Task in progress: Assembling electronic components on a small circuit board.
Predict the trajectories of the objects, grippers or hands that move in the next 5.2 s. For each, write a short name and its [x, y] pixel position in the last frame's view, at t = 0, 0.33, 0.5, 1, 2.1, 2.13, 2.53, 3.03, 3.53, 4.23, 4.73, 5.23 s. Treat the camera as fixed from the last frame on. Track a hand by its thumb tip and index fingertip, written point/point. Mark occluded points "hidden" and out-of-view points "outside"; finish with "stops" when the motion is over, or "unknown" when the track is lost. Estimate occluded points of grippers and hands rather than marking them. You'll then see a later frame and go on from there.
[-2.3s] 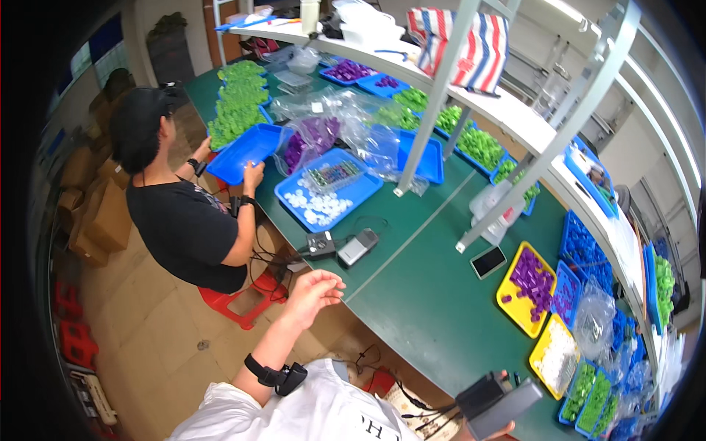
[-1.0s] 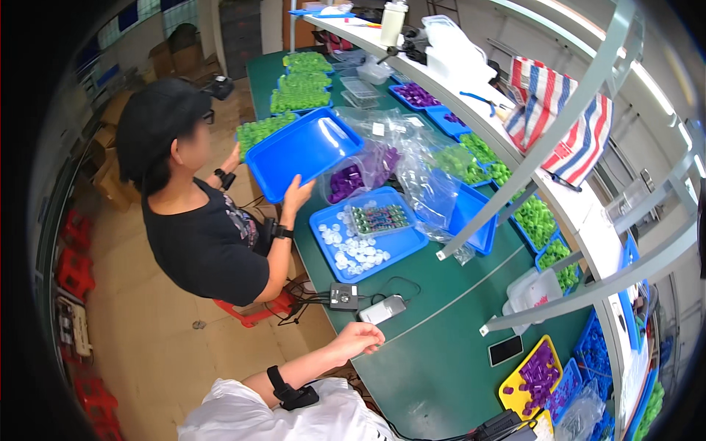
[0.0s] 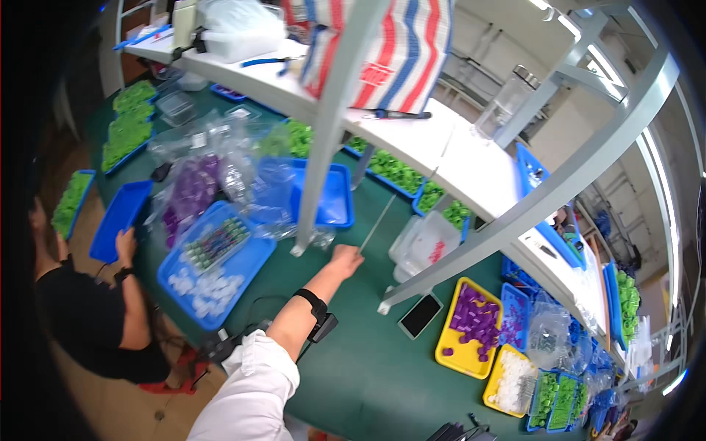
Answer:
empty dark blue tray: [311, 193] [315, 196] [312, 194] [327, 182] [353, 281] [349, 287] [354, 375] [403, 413] [414, 403] [427, 404] stops
gray power bank: hidden hidden hidden outside outside outside outside outside outside outside [397, 390] [378, 377]
black box with cables: [450, 434] [448, 434] [447, 433] [444, 432] outside outside outside outside outside [423, 440] [372, 380] [353, 369]
left hand: [365, 250]/[364, 250] [342, 217]/[341, 221] [340, 217]/[335, 217] [339, 213]/[350, 207] [305, 310]/[316, 312] [302, 319]/[313, 321] [280, 410]/[292, 402] [340, 425]/[350, 422] [369, 430]/[362, 428] [371, 431]/outside [310, 429]/[308, 429] [309, 425]/[307, 422]
right hand: outside outside outside outside/[451, 439] outside outside outside outside outside outside/[457, 410] [413, 393]/[396, 378] [390, 378]/[374, 366]

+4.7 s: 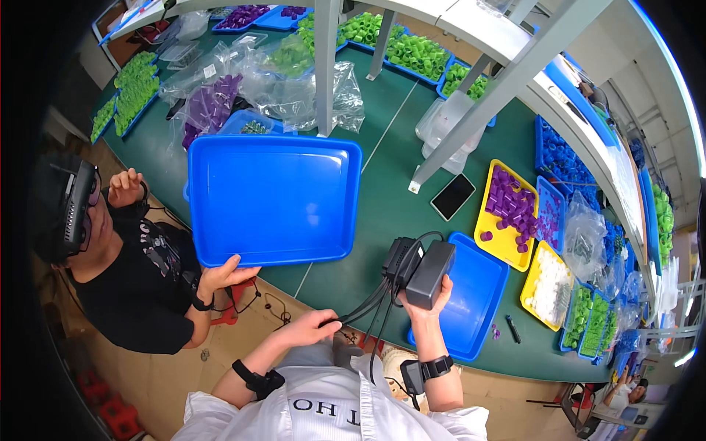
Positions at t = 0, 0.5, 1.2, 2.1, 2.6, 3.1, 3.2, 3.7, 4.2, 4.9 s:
gray power bank: [430, 273] [409, 260] [454, 313] [421, 305] [425, 324] [402, 303] [399, 295] [380, 259] [380, 239] [421, 280]
black box with cables: [403, 262] [384, 254] [426, 297] [394, 283] [397, 306] [372, 291] [369, 283] [352, 254] [354, 240] [366, 248]
left hand: [339, 325]/[337, 326] [339, 322]/[338, 320] [365, 343]/[369, 335] [347, 360]/[334, 354] [339, 371]/[322, 361] [313, 342]/[303, 350] [312, 340]/[304, 348] [306, 322]/[302, 324] [306, 284]/[310, 299] [320, 294]/[311, 299]
right hand: [447, 277]/[428, 260] [423, 262]/[406, 250] [462, 319]/[449, 297] [438, 296]/[417, 279] [427, 315]/[407, 300] [402, 293]/[388, 287] [397, 284]/[383, 280] [379, 251]/[361, 250] [384, 231]/[370, 234] [452, 312]/[415, 283]

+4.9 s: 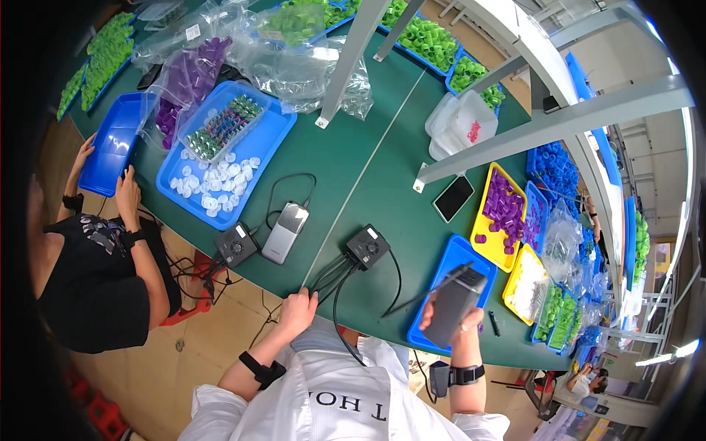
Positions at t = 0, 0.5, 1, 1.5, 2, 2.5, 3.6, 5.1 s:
gray power bank: [455, 305] [424, 276] [415, 243] [407, 241] [402, 241] stops
black box with cables: [367, 247] [358, 241] [355, 232] [361, 234] stops
left hand: [316, 295]/[305, 299] [311, 290]/[303, 295] [315, 291]/[303, 293] [349, 275]/[331, 255] [352, 267]/[342, 251] [356, 271]/[344, 254] [343, 264]/[331, 249] [339, 267]/[330, 252]
right hand: [468, 326]/[432, 296] [416, 277]/[412, 271] [405, 243]/[405, 242] [403, 238]/[396, 245] [399, 237]/[405, 256] [446, 252]/[444, 255] [539, 249]/[540, 250] [549, 257]/[549, 255]

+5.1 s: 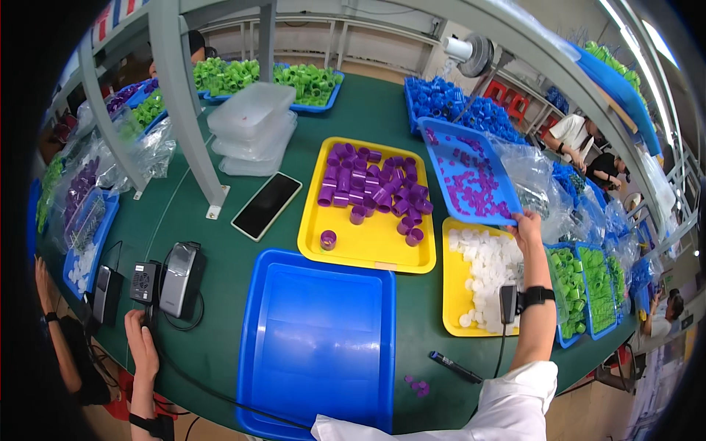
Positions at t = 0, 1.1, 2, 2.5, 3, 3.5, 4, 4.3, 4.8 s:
light blue tray of purple discs: [470, 173] [141, 317] [113, 299] [108, 301] [106, 300] [111, 303] [139, 294] [256, 267] [486, 190]
left hand: [144, 327]/[141, 314] [130, 381]/[123, 354] [93, 350]/[97, 329] [94, 352]/[99, 337] [92, 351]/[96, 336] [95, 356]/[98, 337] [115, 362]/[113, 334] [138, 347]/[162, 329] [191, 376]/[198, 366]
right hand: [513, 213]/[511, 211] [159, 270]/[170, 270] [105, 250]/[116, 262] [105, 258]/[115, 268] [110, 260]/[119, 270] [135, 265]/[142, 271] [202, 299]/[200, 282] [344, 297]/[339, 276] [522, 236]/[521, 231]

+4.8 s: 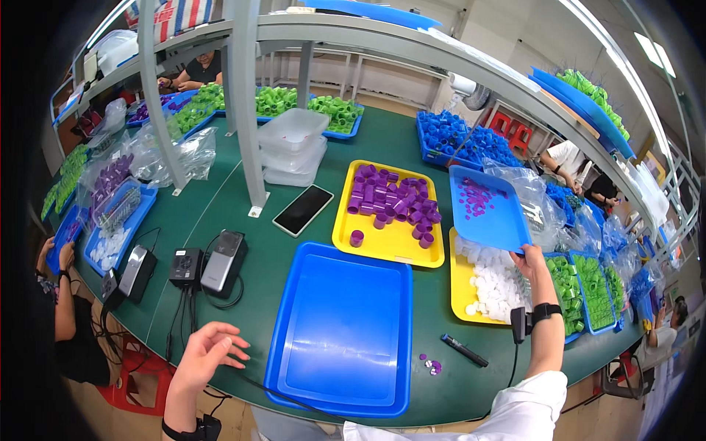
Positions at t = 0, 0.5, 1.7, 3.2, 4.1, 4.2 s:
gray power bank: [223, 262] [223, 262] [223, 262] [221, 269] [209, 287] [211, 306]
black box with cables: [185, 267] [185, 267] [185, 267] [185, 271] [128, 313] [117, 330]
light blue tray of purple discs: [488, 208] [466, 206] [462, 201] [458, 208] stops
left hand: [229, 339]/[236, 333] [256, 339]/[266, 334] [262, 352]/[266, 341] [190, 315]/[175, 309] [141, 356]/[152, 359] [140, 387]/[150, 385]
right hand: [520, 245]/[519, 242] [500, 236]/[497, 238] [491, 228]/[498, 225] [201, 255]/[235, 233] [204, 312]/[220, 256] [210, 346]/[222, 273]

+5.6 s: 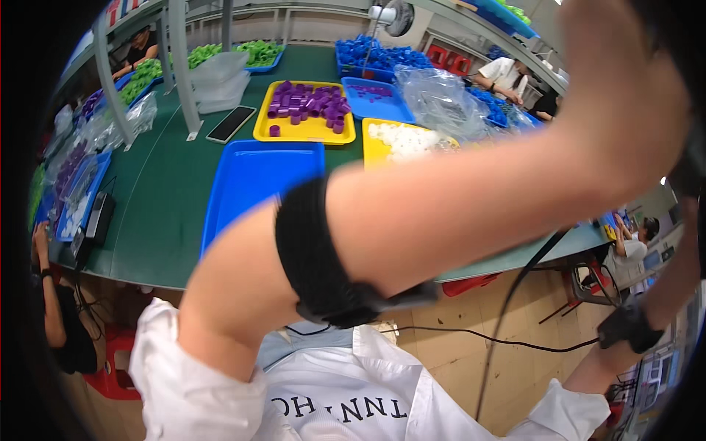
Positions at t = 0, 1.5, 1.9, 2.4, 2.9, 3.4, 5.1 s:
empty dark blue tray: [263, 182] [263, 182] [263, 182] [263, 182] [263, 182] [263, 182] [236, 220]
black box with cables: hidden [496, 226] [480, 228] stops
left hand: [652, 121]/[641, 82] [481, 243]/[470, 239] [339, 272]/[335, 240] [220, 408]/[222, 393] [317, 358]/[305, 349] [165, 339]/[165, 354] [185, 274]/[181, 275]

